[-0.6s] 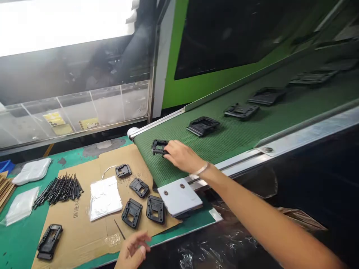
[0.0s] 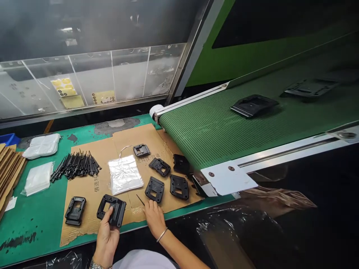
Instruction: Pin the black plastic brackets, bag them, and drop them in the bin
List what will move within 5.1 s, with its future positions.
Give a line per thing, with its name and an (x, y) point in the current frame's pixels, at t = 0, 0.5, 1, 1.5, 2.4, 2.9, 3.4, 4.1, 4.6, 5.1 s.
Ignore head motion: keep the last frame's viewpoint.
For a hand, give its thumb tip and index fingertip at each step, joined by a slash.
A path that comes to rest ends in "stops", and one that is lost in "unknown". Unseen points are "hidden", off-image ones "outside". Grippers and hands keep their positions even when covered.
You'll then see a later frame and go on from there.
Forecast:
black plastic bracket: (111, 210) (116, 207) (132, 225) (136, 234) (141, 255) (139, 266) (135, 257) (132, 250) (124, 249) (129, 267)
thin metal hand tool: (142, 203) (128, 222) (143, 206) (147, 225) (147, 214) (147, 240) (148, 244) (137, 228) (147, 253) (135, 218)
left hand: (114, 209)/(111, 205) (115, 205)/(114, 204) (134, 222)/(132, 220) (140, 221)/(140, 209) (142, 238)/(133, 216) (135, 251)/(129, 236) (131, 244)/(129, 229) (129, 230)/(123, 211) (120, 233)/(115, 214) (124, 237)/(126, 216)
right hand: (148, 206)/(146, 208) (129, 223)/(132, 232) (148, 207)/(151, 216) (150, 230)/(157, 235) (154, 213)/(162, 223) (153, 240)/(164, 249) (156, 261)/(146, 249) (143, 230)/(147, 237) (152, 256)/(158, 262) (140, 217)/(147, 227)

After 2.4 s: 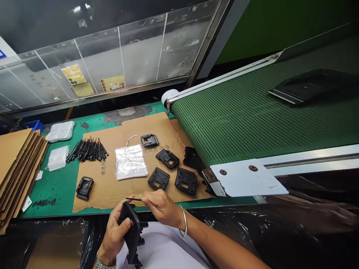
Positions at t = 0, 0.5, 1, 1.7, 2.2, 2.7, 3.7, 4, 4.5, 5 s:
black plastic bracket: (132, 232) (129, 240) (126, 232) (124, 225) (118, 223) (120, 238) (119, 205) (121, 196) (124, 196) (124, 196)
thin metal hand tool: (139, 200) (133, 221) (133, 224) (124, 208) (130, 230) (127, 201) (143, 188) stops
left hand: (130, 219)/(127, 199) (124, 227)/(121, 215) (120, 221)/(121, 209) (117, 209)/(117, 193) (110, 210)/(111, 195) (113, 214)/(120, 198) (115, 201)/(115, 200) (123, 198)/(123, 201) (112, 176)/(113, 175) (119, 167)/(122, 166)
right hand: (144, 199)/(151, 210) (136, 222)/(147, 231) (133, 238)/(132, 228) (126, 211)/(133, 218) (131, 233)/(140, 240) (130, 200)/(138, 211) (114, 211)/(113, 194) (119, 182)/(116, 181) (122, 168)/(123, 170) (124, 165)/(124, 167)

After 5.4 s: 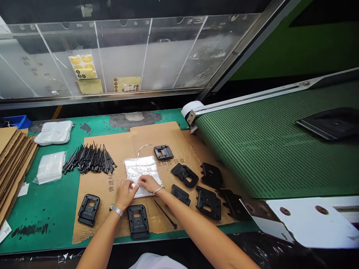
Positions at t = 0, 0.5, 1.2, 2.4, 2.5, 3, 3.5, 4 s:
clear plastic bag: (142, 177) (142, 177) (153, 216) (156, 246) (160, 243) (140, 225) (131, 236) (117, 218)
left hand: (135, 185)/(134, 186) (137, 192)/(140, 183) (140, 194)/(139, 198) (130, 213)/(129, 206) (139, 223)/(134, 222) (136, 232)/(127, 224) (120, 224)/(123, 217) (109, 217)/(110, 223)
right hand: (139, 183)/(140, 185) (139, 174)/(142, 178) (152, 199)/(146, 204) (155, 260)/(165, 250) (149, 256)/(162, 250) (149, 209)/(152, 211) (131, 223)/(132, 231) (141, 232)/(143, 231)

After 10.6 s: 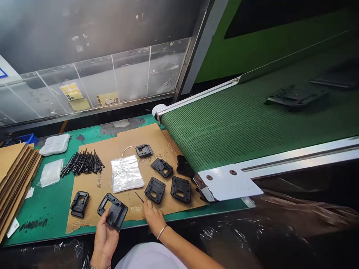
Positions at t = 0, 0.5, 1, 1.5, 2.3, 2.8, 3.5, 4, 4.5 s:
thin metal hand tool: (141, 200) (123, 215) (127, 205) (125, 214) (126, 214) (129, 210) (130, 253) (131, 239) (123, 217)
black plastic bracket: (113, 211) (112, 207) (116, 212) (117, 219) (120, 215) (123, 238) (116, 239) (113, 233) (115, 202)
left hand: (111, 211)/(111, 208) (111, 206)/(110, 203) (115, 212)/(115, 209) (119, 211)/(120, 201) (119, 204)/(117, 195) (119, 223)/(122, 214) (112, 224)/(114, 214) (112, 221)/(114, 211) (108, 197)/(113, 192)
right hand: (150, 209)/(144, 206) (128, 214)/(127, 220) (129, 206)/(132, 217) (127, 217)/(132, 225) (131, 210)/(135, 221) (132, 207)/(140, 218) (137, 242)/(146, 253) (135, 235)/(138, 243) (117, 217)/(122, 216)

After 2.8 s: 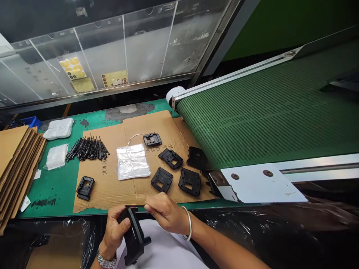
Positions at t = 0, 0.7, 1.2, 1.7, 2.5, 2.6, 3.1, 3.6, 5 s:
thin metal hand tool: (140, 207) (143, 257) (144, 242) (132, 216) (125, 248) (131, 221) (129, 193) (145, 186) (149, 192)
black plastic bracket: (133, 235) (126, 236) (123, 230) (125, 198) (120, 212) (119, 215) (117, 240) (111, 213) (119, 192)
left hand: (129, 219)/(131, 208) (122, 220)/(122, 208) (121, 217)/(123, 205) (116, 191)/(121, 185) unknown
right hand: (145, 206)/(152, 216) (152, 248)/(162, 258) (151, 241)/(152, 245) (128, 216)/(132, 213) (134, 239)/(144, 237) (136, 225)/(143, 230) (135, 191)/(139, 201) (151, 193)/(149, 190) (124, 169)/(124, 171)

